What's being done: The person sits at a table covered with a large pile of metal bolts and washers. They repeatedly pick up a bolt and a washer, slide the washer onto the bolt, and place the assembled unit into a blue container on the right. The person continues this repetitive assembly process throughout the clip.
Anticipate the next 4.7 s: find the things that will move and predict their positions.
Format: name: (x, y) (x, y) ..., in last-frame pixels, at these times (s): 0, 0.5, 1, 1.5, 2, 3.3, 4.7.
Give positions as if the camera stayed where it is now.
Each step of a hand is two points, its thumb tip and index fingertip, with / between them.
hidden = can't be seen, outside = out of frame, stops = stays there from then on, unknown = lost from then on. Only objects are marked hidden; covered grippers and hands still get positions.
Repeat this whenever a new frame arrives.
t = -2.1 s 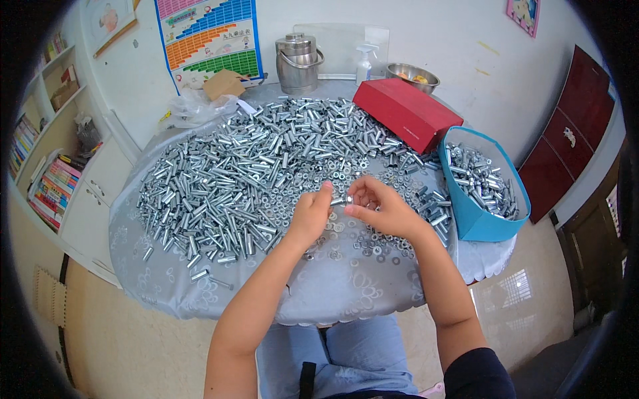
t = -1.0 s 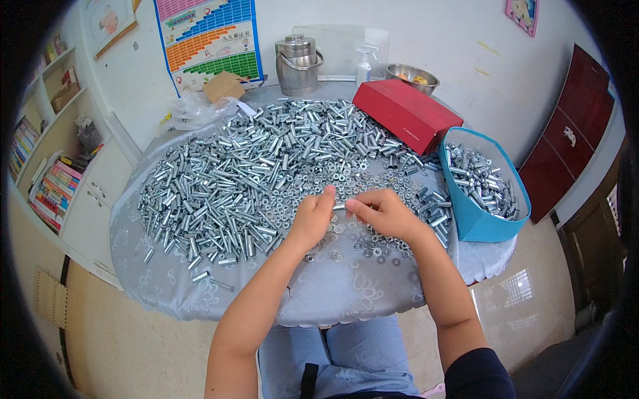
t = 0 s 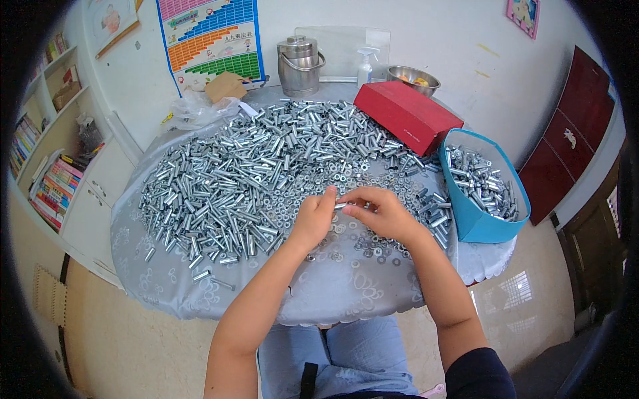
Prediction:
right hand: (347, 211)/(345, 203) (349, 216)/(352, 212) (346, 214)/(356, 213) (347, 208)/(360, 224) (351, 208)/(363, 213) (349, 208)/(356, 214) (438, 145)/(429, 146)

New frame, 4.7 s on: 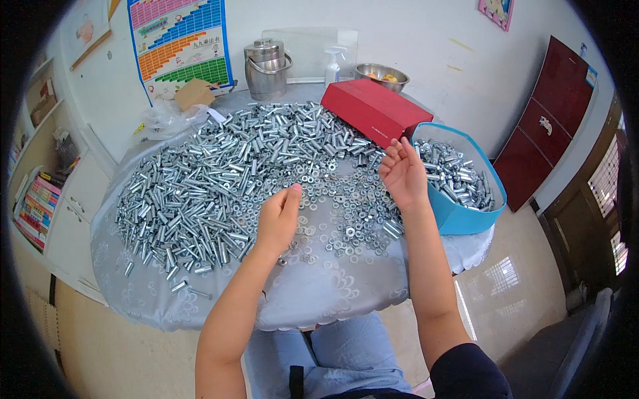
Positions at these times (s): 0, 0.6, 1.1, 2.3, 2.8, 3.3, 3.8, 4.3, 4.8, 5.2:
threaded metal bolt: hidden hidden hidden (233, 184) (300, 188) (300, 183) (303, 183) (308, 185) (310, 193) (311, 192)
metal bolt sleeve: hidden hidden hidden (357, 181) (326, 182) (323, 182) (323, 182) (330, 184) (323, 193) (321, 185)
left hand: (297, 188)/(295, 210) (257, 187)/(247, 180) (239, 197)/(228, 187) (240, 184)/(236, 180) (287, 181)/(286, 179) (285, 180)/(284, 176) (290, 181)/(289, 175) (295, 185)/(294, 179) (308, 191)/(308, 187) (309, 191)/(310, 191)
right hand: (405, 140)/(396, 142) (383, 168)/(379, 157) (383, 179)/(382, 167) (348, 184)/(349, 173) (330, 184)/(329, 175) (327, 185)/(326, 178) (325, 185)/(326, 182) (327, 183)/(328, 184) (319, 195)/(319, 193) (333, 174)/(327, 178)

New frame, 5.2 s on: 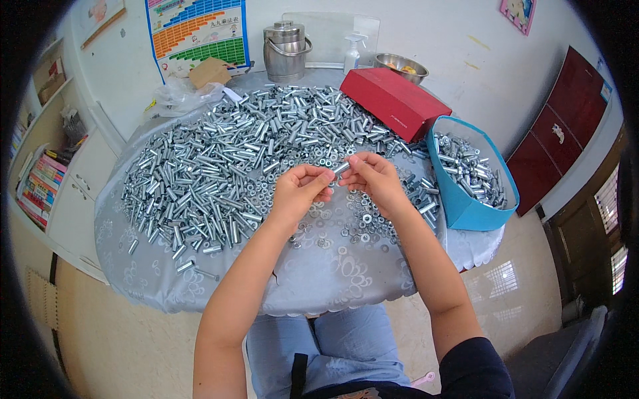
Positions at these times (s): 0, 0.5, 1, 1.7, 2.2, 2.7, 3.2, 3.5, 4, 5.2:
threaded metal bolt: (329, 176) (326, 178) (299, 169) (314, 177) (318, 179) (319, 180) (316, 181) (298, 172) (299, 174) (318, 183)
metal bolt sleeve: (340, 169) (330, 175) (301, 166) (317, 175) (321, 178) (322, 178) (319, 179) (301, 170) (302, 172) (321, 182)
small spring washer: hidden hidden hidden hidden hidden hidden hidden hidden (354, 195) (337, 171)
left hand: (328, 173)/(328, 174) (323, 163)/(320, 192) (292, 155)/(295, 183) (310, 162)/(304, 190) (313, 164)/(305, 191) (314, 165)/(318, 190) (311, 169)/(301, 193) (292, 165)/(288, 188) (293, 165)/(289, 188) (315, 174)/(304, 195)
right hand: (354, 159)/(346, 162) (339, 173)/(338, 176) (328, 222)/(325, 209) (335, 184)/(336, 182) (338, 180)/(335, 171) (338, 181)/(331, 169) (331, 187)/(328, 171) (332, 186)/(329, 172) (361, 203)/(357, 195) (344, 175)/(342, 167)

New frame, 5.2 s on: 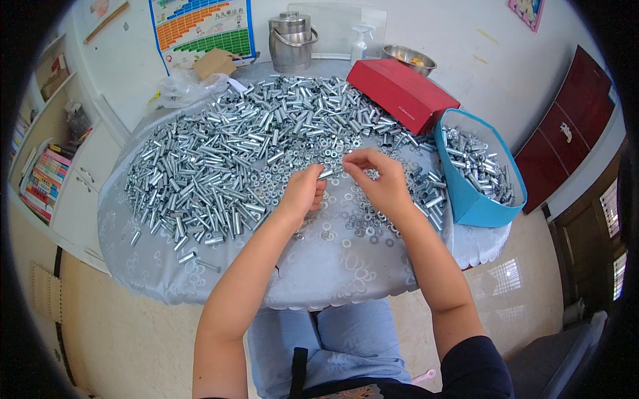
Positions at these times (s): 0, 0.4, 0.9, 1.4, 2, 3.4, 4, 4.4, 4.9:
small spring washer: (343, 162) (338, 168) (335, 174) hidden hidden hidden hidden hidden hidden
metal hex nut: hidden hidden hidden hidden (354, 175) (339, 171) (339, 174) stops
right hand: (350, 167)/(349, 158) (345, 172)/(344, 164) (341, 180)/(338, 168) (350, 167)/(347, 154) (361, 181)/(358, 174) (342, 173)/(343, 173) (340, 175)/(341, 173) (342, 179)/(343, 177) (343, 177)/(345, 181)

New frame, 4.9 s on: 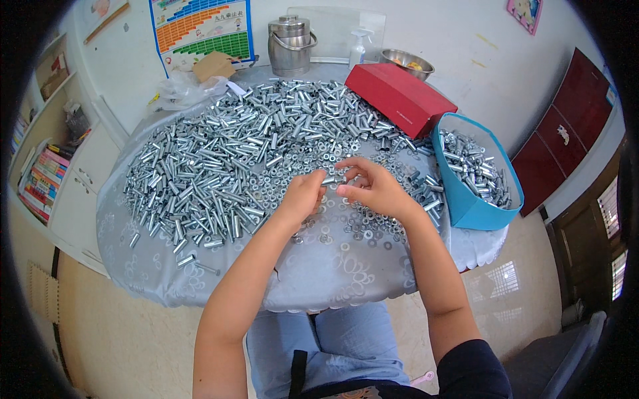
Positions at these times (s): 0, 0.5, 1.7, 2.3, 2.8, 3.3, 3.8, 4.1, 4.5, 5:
left hand: (324, 170)/(320, 191) (323, 172)/(322, 192) (316, 168)/(307, 188) (321, 169)/(315, 190) (320, 171)/(315, 189) (323, 170)/(318, 191) (320, 168)/(316, 190) (325, 171)/(325, 194) (325, 171)/(320, 192) (326, 172)/(327, 196)
right hand: (341, 181)/(343, 185) (344, 184)/(343, 181) (343, 181)/(343, 169) (341, 182)/(340, 173) (341, 180)/(340, 179) (342, 185)/(344, 177) (341, 190)/(339, 181) (343, 183)/(341, 178) (343, 181)/(343, 185) (340, 185)/(352, 209)

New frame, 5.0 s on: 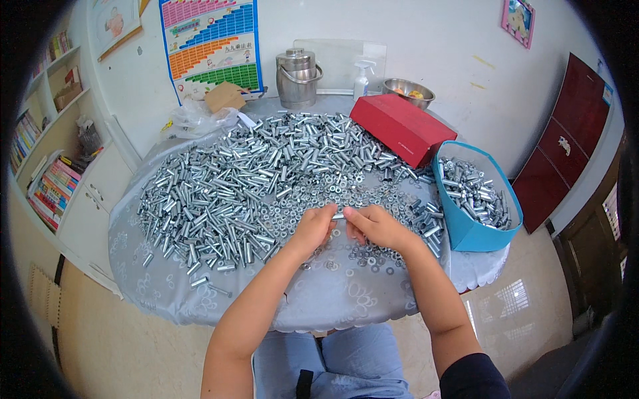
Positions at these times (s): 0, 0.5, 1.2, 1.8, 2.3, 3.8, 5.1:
left hand: (332, 203)/(333, 226) (330, 205)/(332, 226) (330, 201)/(330, 222) (330, 199)/(330, 224) (328, 196)/(331, 224) (318, 189)/(319, 217) (269, 202)/(259, 190)
right hand: (345, 216)/(356, 237) (341, 214)/(346, 229) (342, 216)/(350, 230) (339, 217)/(343, 217) (343, 215)/(350, 231) (409, 163)/(402, 171) (392, 196)/(406, 186)

